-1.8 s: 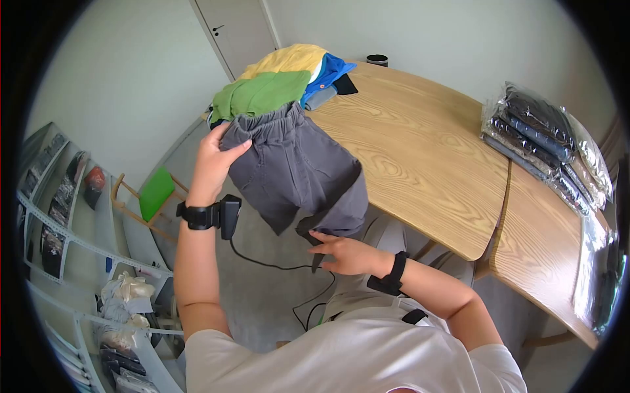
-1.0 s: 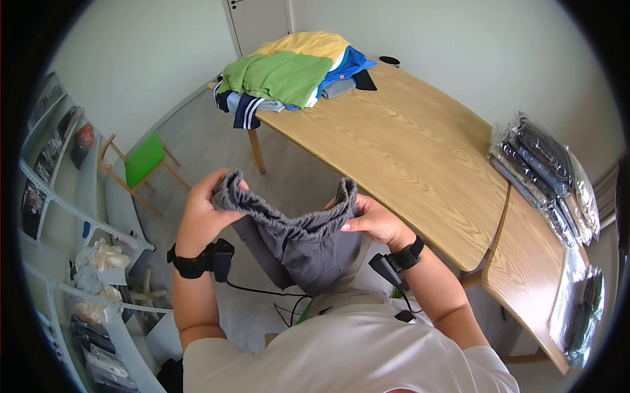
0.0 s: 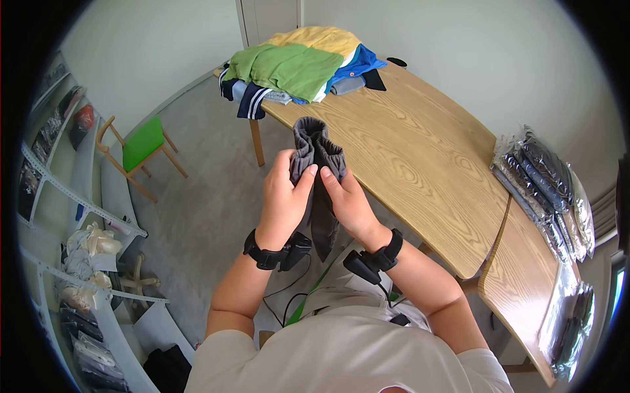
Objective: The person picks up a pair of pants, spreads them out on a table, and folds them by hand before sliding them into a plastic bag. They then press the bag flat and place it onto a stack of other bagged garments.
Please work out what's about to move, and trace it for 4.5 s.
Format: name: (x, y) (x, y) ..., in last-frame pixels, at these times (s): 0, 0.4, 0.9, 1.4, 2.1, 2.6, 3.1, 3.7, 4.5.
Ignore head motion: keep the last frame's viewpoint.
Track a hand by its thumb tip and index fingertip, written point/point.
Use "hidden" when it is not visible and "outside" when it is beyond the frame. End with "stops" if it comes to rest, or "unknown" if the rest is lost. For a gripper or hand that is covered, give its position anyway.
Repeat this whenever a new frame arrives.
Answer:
gray pants: (317, 172) (316, 165) (325, 188) (317, 186) (316, 155) (416, 183) (465, 149) (493, 170) (463, 225)
left hand: (314, 167)/(301, 156) (329, 180)/(318, 158) (318, 186)/(319, 138) (311, 145)/(303, 117) unknown
right hand: (322, 170)/(320, 156) (313, 189)/(327, 153) (326, 185)/(331, 165) (356, 204)/(361, 185) (388, 273)/(384, 251) (421, 299)/(415, 292) (404, 272)/(418, 247) (408, 292)/(410, 281) (533, 283)/(533, 287)

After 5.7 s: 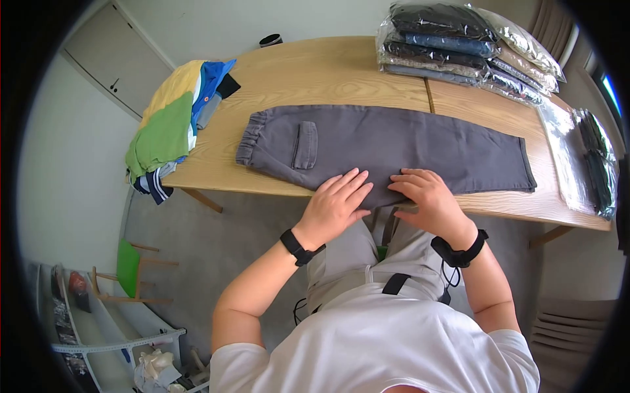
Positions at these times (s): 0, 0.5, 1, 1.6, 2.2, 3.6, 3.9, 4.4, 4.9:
gray pants: (374, 149) (379, 145) (383, 143) (380, 145) (390, 145) (375, 144) (350, 144) (352, 142) (359, 143)
left hand: (361, 212)/(369, 185) (317, 182)/(319, 171) (318, 173)/(316, 170) (328, 170)/(331, 159) (387, 202)/(389, 170) (387, 203)/(388, 170) (386, 204)/(386, 172) (385, 204)/(386, 169) (384, 201)/(374, 157)
right hand: (402, 212)/(395, 186) (408, 176)/(409, 169) (419, 176)/(420, 165) (410, 163)/(418, 160) (507, 179)/(519, 171) (474, 135)/(478, 125) (397, 170)/(388, 146) (387, 166)/(378, 143) (419, 175)/(422, 148)

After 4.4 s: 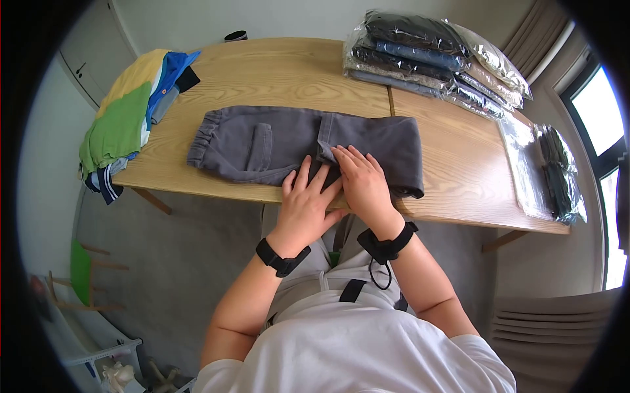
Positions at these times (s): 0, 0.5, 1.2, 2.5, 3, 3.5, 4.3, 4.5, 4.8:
gray pants: (310, 145) (316, 147) (314, 148) (315, 142) (377, 151) (366, 154) stops
left hand: (341, 211)/(344, 175) (340, 207)/(332, 162) (343, 207)/(332, 165) (215, 98)/(219, 96) (410, 169)/(409, 127) (326, 187)/(336, 143) (314, 177)/(341, 152) (312, 176)/(343, 159) (312, 177)/(341, 158)
right hand: (344, 172)/(337, 148) (378, 182)/(383, 156) (424, 189)/(416, 162) (334, 191)/(338, 157) (339, 191)/(350, 158) (360, 202)/(378, 176) (417, 163)/(422, 146) (417, 166)/(424, 149) (405, 183)/(409, 154)

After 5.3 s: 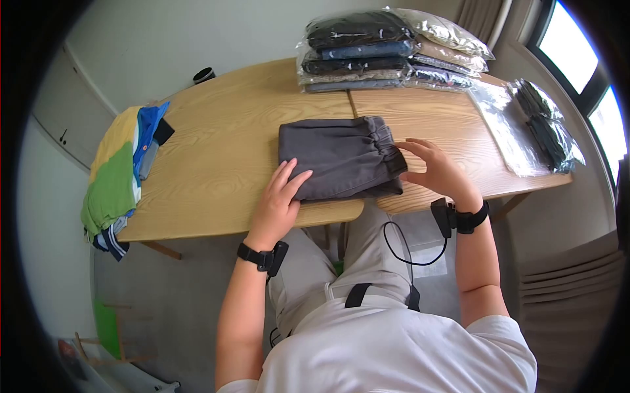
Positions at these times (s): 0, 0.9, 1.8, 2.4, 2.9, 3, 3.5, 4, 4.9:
gray pants: (340, 159) (336, 158) (336, 158) (336, 158) (336, 159) (337, 159) (356, 158) (415, 166) (401, 178)
clear plastic bag: (502, 128) (504, 121) (358, 92) (228, 189) (244, 186) (236, 176) (238, 176) (250, 181) (215, 187)
left hand: (288, 199)/(308, 173) (290, 200)/(309, 171) (249, 215)/(249, 162) (210, 208)/(212, 193) (197, 196)/(188, 187) (198, 196)/(187, 186) (201, 197)/(187, 186) (202, 198)/(188, 187) (278, 253)/(266, 220)
right hand: (406, 173)/(403, 144) (508, 142)/(510, 146) (308, 175)/(308, 177) (246, 251)/(251, 256) (382, 156)/(400, 144) (378, 158)/(403, 148) (398, 162)/(403, 156) (462, 162)/(449, 159) (450, 177)/(421, 160)

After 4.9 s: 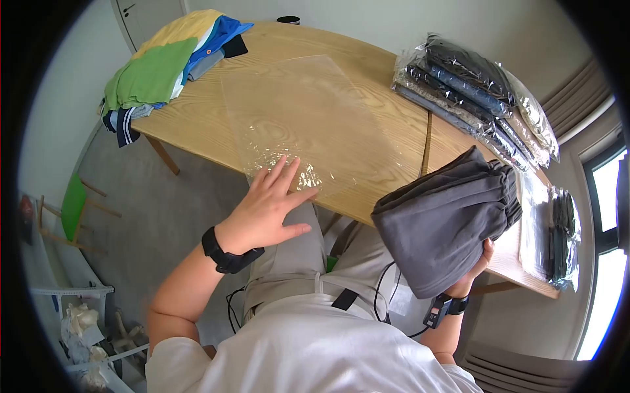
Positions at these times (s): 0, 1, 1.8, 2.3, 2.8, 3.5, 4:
gray pants: (445, 218) (333, 227) (327, 229) (330, 178) (327, 153) (321, 121) (320, 119)
clear plastic bag: (305, 128) (294, 111) (297, 113) (288, 113) (295, 111) (318, 117) (316, 124)
left hand: (303, 226)/(310, 188) (269, 179)/(297, 137) (256, 190)/(289, 157) (259, 198)/(291, 168) (268, 197)/(298, 176) (308, 204)/(340, 183) (288, 213)/(286, 212)
right hand: (487, 240)/(470, 213) (371, 203)/(345, 198) (356, 192)/(329, 193) (373, 151)/(351, 152) (354, 138)/(341, 140) (355, 118)/(350, 113) (355, 120)/(345, 117)

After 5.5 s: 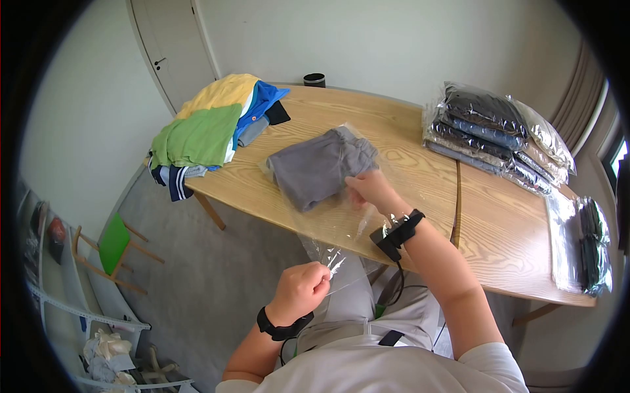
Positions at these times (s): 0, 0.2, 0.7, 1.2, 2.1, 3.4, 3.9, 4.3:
gray pants: (320, 167) (321, 168) (320, 169) (314, 164) (319, 165) (386, 208) (390, 220) (389, 217)
clear plastic bag: (333, 196) (335, 200) (331, 199) (326, 194) (343, 193) (384, 242) (392, 219) (391, 217)
left hand: (325, 275)/(325, 278) (324, 274)/(324, 277) (323, 276)/(322, 277) (321, 275)/(319, 277) (292, 200)/(286, 200) (316, 242)/(321, 237) (317, 219)/(314, 241) (319, 215)/(310, 238)
right hand: (346, 186)/(348, 181) (359, 179)/(359, 148) (340, 196)/(334, 157) (325, 200)/(315, 168) (387, 173)/(389, 181) (444, 256)/(436, 249) (454, 235)/(444, 250) (457, 238)/(454, 245)

